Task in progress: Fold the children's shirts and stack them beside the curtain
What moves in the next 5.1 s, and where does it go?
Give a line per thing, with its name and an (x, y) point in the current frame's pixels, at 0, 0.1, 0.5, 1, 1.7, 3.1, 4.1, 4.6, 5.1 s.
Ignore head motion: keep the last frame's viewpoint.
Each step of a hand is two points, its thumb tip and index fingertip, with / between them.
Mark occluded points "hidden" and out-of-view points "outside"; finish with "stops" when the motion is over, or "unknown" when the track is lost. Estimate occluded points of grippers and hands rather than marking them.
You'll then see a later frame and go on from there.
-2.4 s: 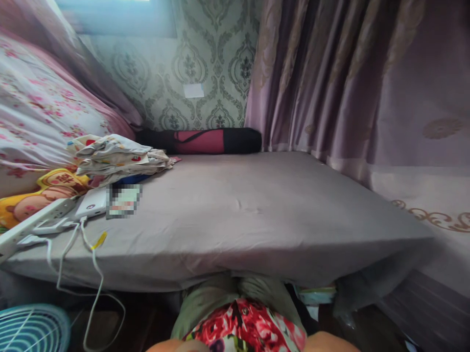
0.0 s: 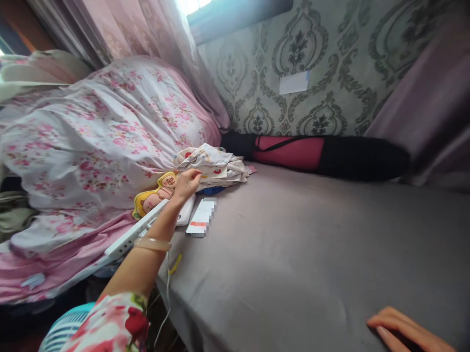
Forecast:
white lion-print children's shirt: (210, 158) (210, 158) (209, 158) (215, 156) (298, 201) (362, 261) (364, 262) (365, 260) (355, 254)
left hand: (201, 175)/(203, 175) (193, 165)/(197, 162) (193, 161)/(192, 156) (216, 136)/(214, 138) (338, 177)/(333, 177) (369, 234)/(377, 230) (386, 234)/(389, 235) (407, 233)/(390, 234) (376, 222)/(360, 226)

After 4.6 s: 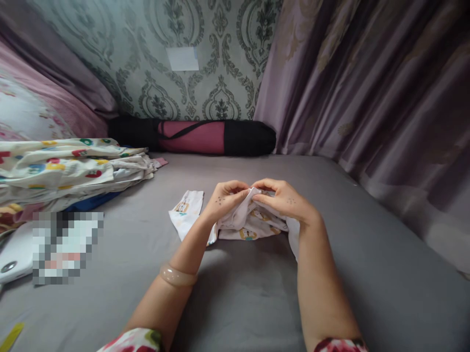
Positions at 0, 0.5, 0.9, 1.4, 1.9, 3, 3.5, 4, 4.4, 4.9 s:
white lion-print children's shirt: (248, 217) (245, 215) (249, 214) (249, 213) (241, 211) (212, 164) (218, 179) (223, 176) (221, 181) (221, 169)
left hand: (253, 191)/(251, 194) (240, 188)/(237, 194) (242, 220)/(230, 213) (227, 214)/(226, 212) (199, 180)/(201, 183) (148, 97)/(150, 102) (177, 113)/(169, 113) (183, 121)/(173, 119) (184, 115)/(183, 120) (180, 112)/(180, 121)
right hand: (255, 197)/(250, 192) (262, 185)/(261, 185) (262, 183)/(261, 182) (262, 185)/(260, 184) (259, 185)/(258, 183) (258, 117)/(265, 123) (259, 127)/(269, 129) (263, 139)/(266, 142) (261, 133)/(261, 139) (257, 115)/(261, 125)

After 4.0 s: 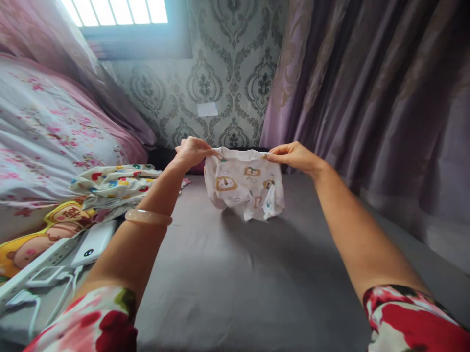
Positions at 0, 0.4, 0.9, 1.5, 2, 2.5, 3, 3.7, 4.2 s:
white lion-print children's shirt: (243, 183) (242, 186) (240, 180) (238, 184) (246, 251) (245, 258) (243, 237) (242, 228) (242, 227)
left hand: (220, 150)/(213, 150) (222, 148)/(218, 150) (216, 146)/(214, 151) (200, 155)/(202, 151) (213, 186)/(210, 193) (221, 205)/(219, 208) (224, 195)/(222, 197) (227, 192)/(226, 194) (228, 190)/(227, 191)
right hand: (267, 158)/(269, 161) (265, 156)/(266, 159) (263, 146)/(265, 151) (278, 160)/(275, 155) (270, 185)/(272, 190) (261, 208)/(263, 211) (259, 199)/(262, 201) (252, 192)/(250, 192) (251, 189)/(252, 191)

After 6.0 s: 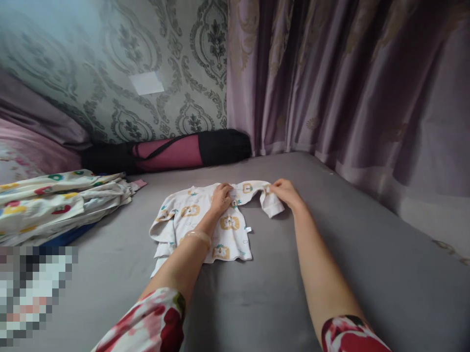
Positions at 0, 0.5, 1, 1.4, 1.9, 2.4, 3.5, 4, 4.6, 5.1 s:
left hand: (227, 193)/(234, 189) (233, 193)/(238, 189) (236, 194)/(238, 188) (241, 196)/(239, 188) (237, 198)/(240, 188) (240, 197)/(239, 189) (158, 207)/(159, 210) (163, 211)/(165, 214) (164, 198)/(164, 201) (159, 201)/(159, 193)
right hand: (269, 190)/(270, 190) (281, 202)/(286, 202) (295, 188)/(293, 181) (300, 191)/(297, 184) (235, 195)/(236, 187) (266, 188)/(270, 184) (217, 196)/(221, 187) (214, 194)/(218, 183) (181, 199)/(180, 193) (176, 200)/(179, 192)

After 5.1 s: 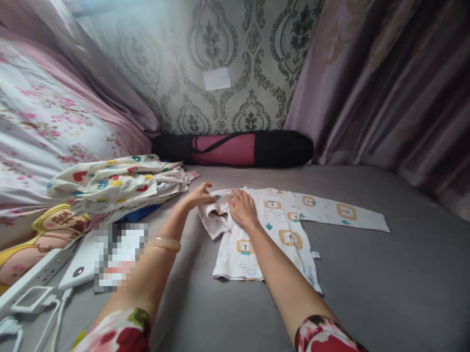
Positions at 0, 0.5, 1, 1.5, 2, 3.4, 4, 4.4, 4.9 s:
left hand: (217, 198)/(215, 188) (180, 198)/(178, 197) (178, 198)/(174, 200) (173, 200)/(175, 199) (233, 197)/(230, 194) (178, 209)/(176, 204) (224, 245)/(214, 255) (228, 252)/(218, 258) (228, 248)/(225, 235)

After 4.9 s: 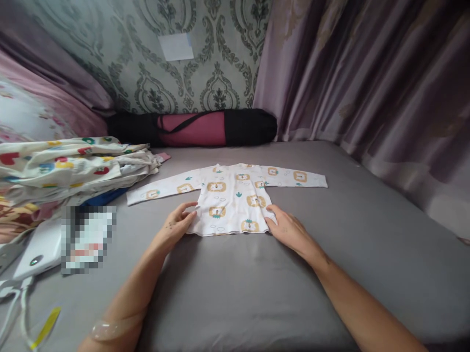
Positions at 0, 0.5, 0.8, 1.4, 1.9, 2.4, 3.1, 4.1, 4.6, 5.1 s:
left hand: (201, 211)/(200, 205) (198, 219)/(199, 219) (194, 224)/(195, 222) (285, 239)/(283, 230) (285, 228)/(281, 232) (288, 225)/(292, 231) (292, 245)/(297, 246) (192, 186)/(195, 188) (185, 178)/(188, 178) (184, 178)/(183, 175)
right hand: (269, 218)/(267, 210) (279, 221)/(270, 210) (283, 223)/(272, 211) (271, 185)/(266, 183) (272, 183)/(268, 183) (280, 179)/(271, 180) (250, 187)/(255, 177) (230, 187)/(232, 180) (203, 193)/(208, 181) (194, 219)/(198, 201)

